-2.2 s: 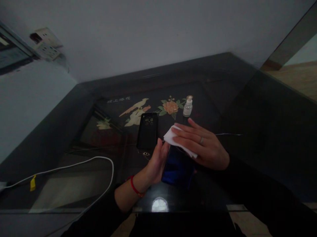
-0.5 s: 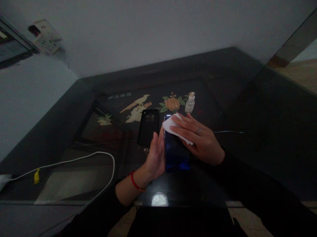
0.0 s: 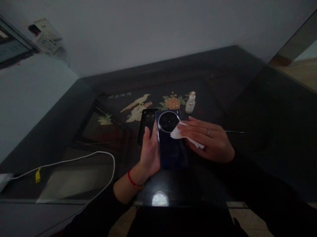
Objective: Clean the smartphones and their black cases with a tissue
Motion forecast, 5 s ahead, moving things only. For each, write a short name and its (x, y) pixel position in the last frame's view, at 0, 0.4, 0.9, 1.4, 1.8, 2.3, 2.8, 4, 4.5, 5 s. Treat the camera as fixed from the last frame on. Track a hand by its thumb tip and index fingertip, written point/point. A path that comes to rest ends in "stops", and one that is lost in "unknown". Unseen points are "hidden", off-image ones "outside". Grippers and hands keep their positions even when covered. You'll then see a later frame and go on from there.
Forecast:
blue smartphone: (171, 140) (180, 152) (175, 141) (173, 138) (175, 142) (177, 146) (178, 147) (175, 144) (171, 140) (175, 148)
white tissue: (182, 133) (174, 130) (187, 121) (181, 141) (178, 130) (175, 134) (179, 134) (188, 127) (188, 138) (176, 136)
left hand: (148, 126)/(160, 117) (160, 131)/(174, 124) (152, 128)/(163, 118) (149, 128)/(159, 117) (154, 130)/(164, 118) (155, 136)/(168, 120) (156, 139)/(169, 120) (150, 130)/(164, 120) (145, 127)/(159, 118) (155, 131)/(169, 123)
right hand: (187, 141)/(179, 135) (180, 137)/(170, 131) (191, 129)/(181, 123) (188, 147)/(177, 140) (185, 142)/(175, 134) (185, 145)/(174, 137) (189, 147)/(177, 139) (190, 134)/(177, 129) (188, 138)/(177, 134) (180, 139)/(167, 129)

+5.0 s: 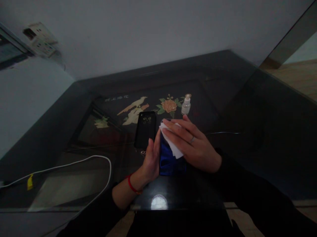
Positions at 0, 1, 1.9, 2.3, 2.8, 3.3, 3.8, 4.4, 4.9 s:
blue smartphone: (171, 150) (168, 144) (172, 160) (172, 159) (172, 143) (168, 146) (160, 140) (161, 143) (161, 146)
white tissue: (171, 139) (184, 132) (181, 137) (178, 145) (165, 185) (166, 194) (173, 184) (184, 136) (179, 156)
left hand: (151, 134)/(165, 125) (148, 130)/(159, 120) (160, 135)/(180, 134) (156, 134)/(181, 135) (154, 131)/(173, 127) (153, 130)/(181, 134) (145, 126)/(170, 125) (150, 129)/(172, 131) (151, 129)/(175, 132)
right hand: (175, 141)/(162, 132) (187, 135)/(173, 125) (180, 138)/(169, 134) (175, 148)/(163, 143) (162, 184)/(153, 180) (163, 193)/(154, 190) (172, 181)/(161, 179) (183, 139)/(180, 139) (176, 154)/(174, 154)

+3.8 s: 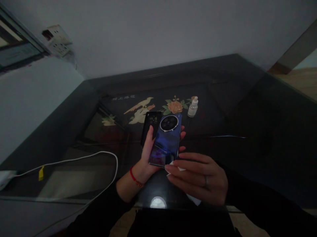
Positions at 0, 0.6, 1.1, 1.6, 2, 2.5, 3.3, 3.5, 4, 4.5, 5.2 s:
blue smartphone: (166, 140) (168, 143) (167, 145) (167, 145) (173, 152) (178, 159) (174, 154) (167, 143) (170, 145) (165, 135) (178, 128)
white tissue: (182, 182) (193, 136) (188, 155) (201, 137) (215, 126) (216, 121) (208, 124) (204, 118) (205, 126) (209, 126) (209, 126)
left hand: (152, 126)/(177, 125) (157, 129)/(179, 131) (158, 128)/(182, 133) (158, 129)/(179, 132) (163, 130)/(183, 142) (170, 137)/(194, 148) (166, 134)/(190, 142) (160, 127)/(180, 131) (162, 127)/(185, 134) (156, 124)/(171, 127) (153, 120)/(154, 113)
right hand: (180, 180)/(170, 177) (192, 139)/(189, 139) (185, 154)/(183, 153) (193, 140)/(191, 142) (204, 126)/(203, 128) (208, 117)/(208, 115) (200, 124)/(199, 119) (205, 119)/(202, 119) (204, 125)/(203, 125) (176, 131)/(173, 128) (182, 122)/(185, 107)

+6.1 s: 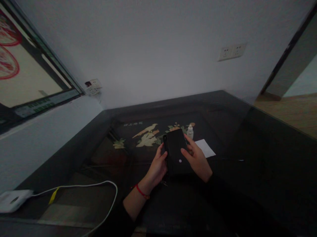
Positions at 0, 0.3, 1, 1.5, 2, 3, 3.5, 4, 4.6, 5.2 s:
blue smartphone: (178, 151) (178, 153) (176, 153) (175, 155) (167, 149) (168, 151) (180, 160) (182, 161) (182, 160) (175, 151)
black phone case: (166, 150) (166, 151) (174, 155) (176, 155) (168, 150) (168, 151) (180, 160) (182, 161) (182, 161) (175, 151)
left hand: (168, 151)/(165, 143) (170, 153)/(163, 142) (169, 152)/(161, 140) (174, 154)/(161, 141) (167, 150)/(155, 139) (167, 150)/(159, 140) (176, 158)/(170, 144) (179, 161)/(174, 145) (179, 161)/(172, 144) (174, 150)/(167, 138)
right hand: (181, 148)/(183, 134) (181, 150)/(182, 135) (179, 151)/(182, 136) (179, 154)/(180, 138) (176, 157)/(172, 152) (176, 161)/(172, 157) (187, 139)/(182, 139) (187, 141)/(184, 143) (187, 140)/(185, 141) (181, 152)/(180, 142)

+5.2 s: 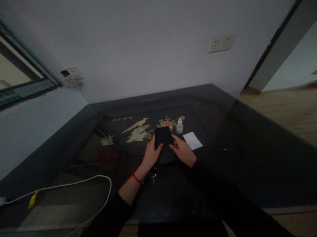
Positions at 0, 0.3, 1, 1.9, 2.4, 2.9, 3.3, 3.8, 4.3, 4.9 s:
white tissue: (193, 141) (193, 141) (189, 142) (179, 144) stops
left hand: (164, 144)/(157, 132) (164, 143)/(159, 133) (159, 139)/(155, 131) (159, 143)/(158, 133) (157, 141)/(155, 131) (146, 141)/(148, 140) (146, 140)/(147, 140) (147, 141)/(148, 141) (158, 145)/(154, 132) (162, 151)/(157, 131)
right hand: (171, 146)/(170, 136) (171, 143)/(171, 135) (186, 132)/(186, 130) (182, 132)/(182, 128) (180, 132)/(181, 129) (192, 137)/(194, 141) (192, 136)/(194, 140) (192, 135)/(194, 139) (178, 144)/(173, 140) (176, 146)/(172, 140)

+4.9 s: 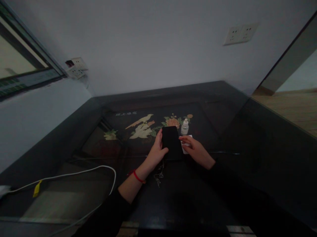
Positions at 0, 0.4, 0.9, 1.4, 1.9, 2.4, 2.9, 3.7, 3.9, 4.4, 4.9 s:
blue smartphone: (171, 143) (172, 143) (173, 143) (172, 143) (172, 144) (172, 144) (172, 145) (170, 140) (167, 141) (173, 149) (172, 142)
black phone case: (171, 143) (172, 143) (173, 143) (172, 143) (172, 144) (172, 144) (172, 145) (170, 140) (167, 141) (173, 149) (172, 142)
left hand: (167, 151)/(163, 128) (167, 148)/(164, 131) (169, 147)/(168, 134) (168, 146)/(166, 133) (166, 146)/(165, 133) (166, 145)/(166, 135) (166, 144)/(166, 133) (164, 141)/(164, 134) (162, 138)/(159, 132) (171, 144)/(169, 136) (159, 140)/(163, 140)
right hand: (183, 146)/(178, 139) (182, 146)/(178, 137) (183, 146)/(177, 137) (182, 148)/(177, 137) (184, 147)/(177, 141) (183, 147)/(179, 144) (183, 145)/(177, 141) (183, 143)/(178, 136) (182, 142)/(177, 137) (187, 138)/(182, 132) (190, 137)/(184, 127)

